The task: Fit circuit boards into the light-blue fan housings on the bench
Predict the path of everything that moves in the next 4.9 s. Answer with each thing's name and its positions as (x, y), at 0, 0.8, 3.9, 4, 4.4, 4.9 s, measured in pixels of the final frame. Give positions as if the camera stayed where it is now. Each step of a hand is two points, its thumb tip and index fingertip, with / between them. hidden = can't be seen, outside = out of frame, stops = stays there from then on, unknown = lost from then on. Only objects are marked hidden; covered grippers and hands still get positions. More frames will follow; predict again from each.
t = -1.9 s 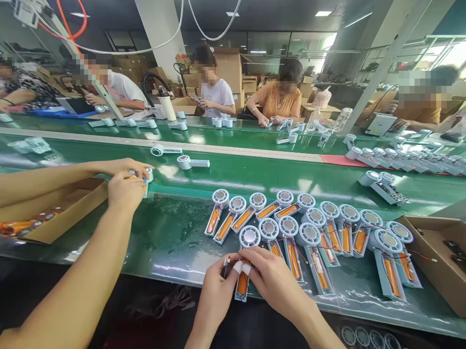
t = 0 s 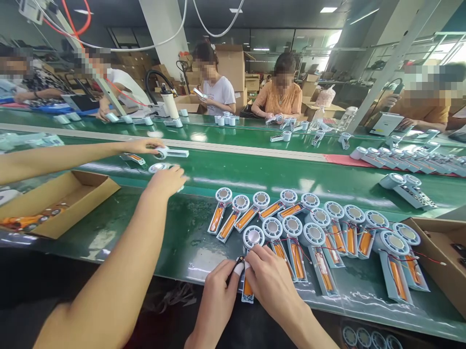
narrow black circuit board: hidden hidden hidden hidden (218, 280) (233, 275)
left hand: (240, 264)/(245, 275) (239, 262)/(246, 277) (234, 253)/(240, 254) (241, 257)/(249, 257) (224, 272)/(226, 269) (240, 268)/(243, 268)
right hand: (251, 261)/(248, 272) (254, 261)/(247, 267) (421, 232)/(405, 226) unknown

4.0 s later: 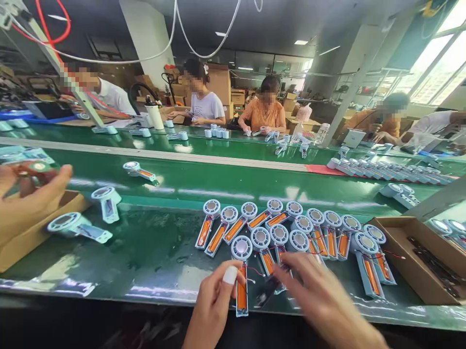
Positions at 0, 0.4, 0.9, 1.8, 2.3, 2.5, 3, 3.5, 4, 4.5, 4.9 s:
light-blue fan housing with orange battery: (242, 270) (241, 274) (242, 277) (241, 278) (243, 278) (242, 277) (245, 277) (242, 278) (242, 282) stops
narrow black circuit board: hidden (207, 299) (224, 292) (221, 291) (229, 291) (226, 289) (228, 290) (221, 288) (220, 293) (219, 297) (222, 297)
left hand: (231, 270)/(239, 270) (215, 289)/(216, 286) (231, 283)/(233, 283) (229, 280)/(232, 294) (227, 292)/(234, 289) (227, 288)/(234, 296) (232, 284)/(237, 294) (225, 285)/(230, 276) (224, 290)/(228, 284) (229, 287)/(234, 289) (228, 295)/(231, 282)

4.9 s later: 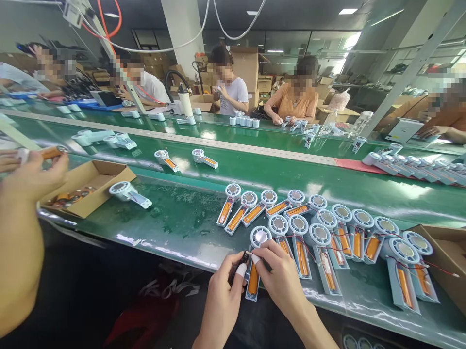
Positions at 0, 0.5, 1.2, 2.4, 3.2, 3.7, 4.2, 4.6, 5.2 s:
narrow black circuit board: (238, 268) (235, 272) (238, 269) (238, 265) (238, 267) (239, 269) (244, 268) (270, 290) (277, 290)
left hand: (243, 266)/(246, 257) (241, 268)/(249, 258) (244, 264)/(251, 256) (231, 276)/(257, 260) (243, 264)/(249, 255) (243, 266)/(252, 258) (244, 269)/(254, 260) (251, 258)/(251, 259) (250, 255)/(251, 245)
right hand: (259, 255)/(250, 256) (258, 257)/(251, 261) (257, 257)/(246, 256) (258, 252)/(249, 246) (257, 257)/(251, 262) (256, 258)/(248, 257) (252, 262)/(247, 263) (259, 264)/(256, 258) (267, 259)/(267, 259)

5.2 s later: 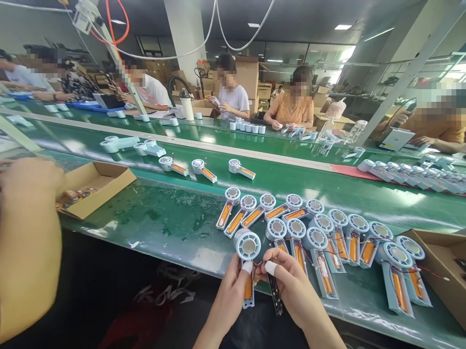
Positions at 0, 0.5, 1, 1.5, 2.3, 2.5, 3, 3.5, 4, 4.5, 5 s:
light-blue fan housing with orange battery: (248, 266) (253, 268) (251, 268) (253, 269) (251, 266) (251, 266) (251, 266) (249, 262) (249, 251) (248, 248) (246, 244)
narrow black circuit board: (275, 291) (284, 295) (270, 291) (268, 289) (264, 284) (266, 279) (257, 275) (252, 275) (252, 264) (251, 260) (250, 257)
left hand: (249, 258)/(250, 248) (257, 268)/(257, 252) (254, 263)/(257, 256) (257, 269)/(259, 256) (251, 262)/(252, 255) (247, 259)/(252, 252) (247, 261)/(245, 253) (250, 263)/(249, 253) (254, 255)/(255, 261) unknown
right hand: (265, 261)/(265, 261) (270, 269)/(269, 267) (257, 296)/(267, 307) (266, 269)/(269, 299) (258, 289)/(260, 266) (263, 289)/(262, 265) (263, 291)/(263, 261) (263, 295)/(258, 257) (257, 286)/(258, 249) (456, 260)/(455, 261) outside

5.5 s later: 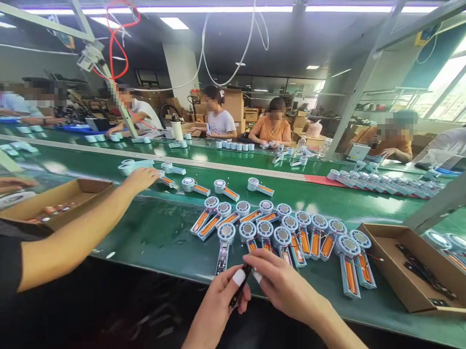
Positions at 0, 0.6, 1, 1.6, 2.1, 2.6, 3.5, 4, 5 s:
light-blue fan housing with orange battery: (252, 245) (250, 252) (246, 270) (247, 271) (246, 271) (246, 271) (244, 269) stops
narrow black circuit board: (240, 286) (215, 280) (225, 273) (225, 267) (227, 274) (231, 273) (224, 266) stops
left hand: (249, 269)/(254, 273) (222, 280)/(222, 272) (233, 271)/(236, 265) (232, 260)/(233, 276) (229, 272)/(236, 280) (221, 279)/(235, 274) (233, 261)/(232, 275) (229, 266)/(234, 277) (226, 267)/(236, 272)
right hand: (262, 269)/(242, 260) (249, 252)/(244, 257) (245, 268)/(237, 260) (241, 271)/(234, 270) (240, 266)/(236, 271) (245, 270)/(239, 278) (240, 267)/(234, 273) (242, 262)/(237, 270) (240, 261)/(233, 265)

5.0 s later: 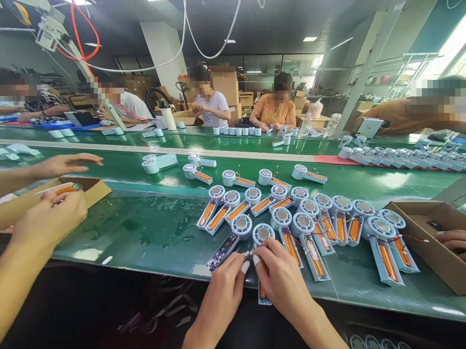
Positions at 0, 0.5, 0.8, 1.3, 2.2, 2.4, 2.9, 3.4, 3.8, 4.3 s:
narrow black circuit board: (244, 265) (244, 269) (239, 270) (240, 271) (239, 272) (241, 270) (240, 267) (237, 268) (237, 272) (239, 270)
left hand: (244, 264)/(256, 268) (245, 266)/(253, 278) (244, 265)/(253, 263) (240, 276)/(243, 259) (246, 269)/(251, 262) (243, 268)/(242, 252) (244, 267)/(251, 260) (239, 267)/(245, 254) (234, 276)/(251, 251) (238, 273)/(245, 251)
right hand: (260, 255)/(252, 260) (261, 259)/(250, 261) (272, 254)/(267, 242) (266, 254)/(257, 253) (261, 260)/(251, 262) (262, 257)/(251, 259) (260, 256)/(248, 252) (265, 258)/(253, 253) (267, 272)/(258, 280) (259, 255)/(255, 259)

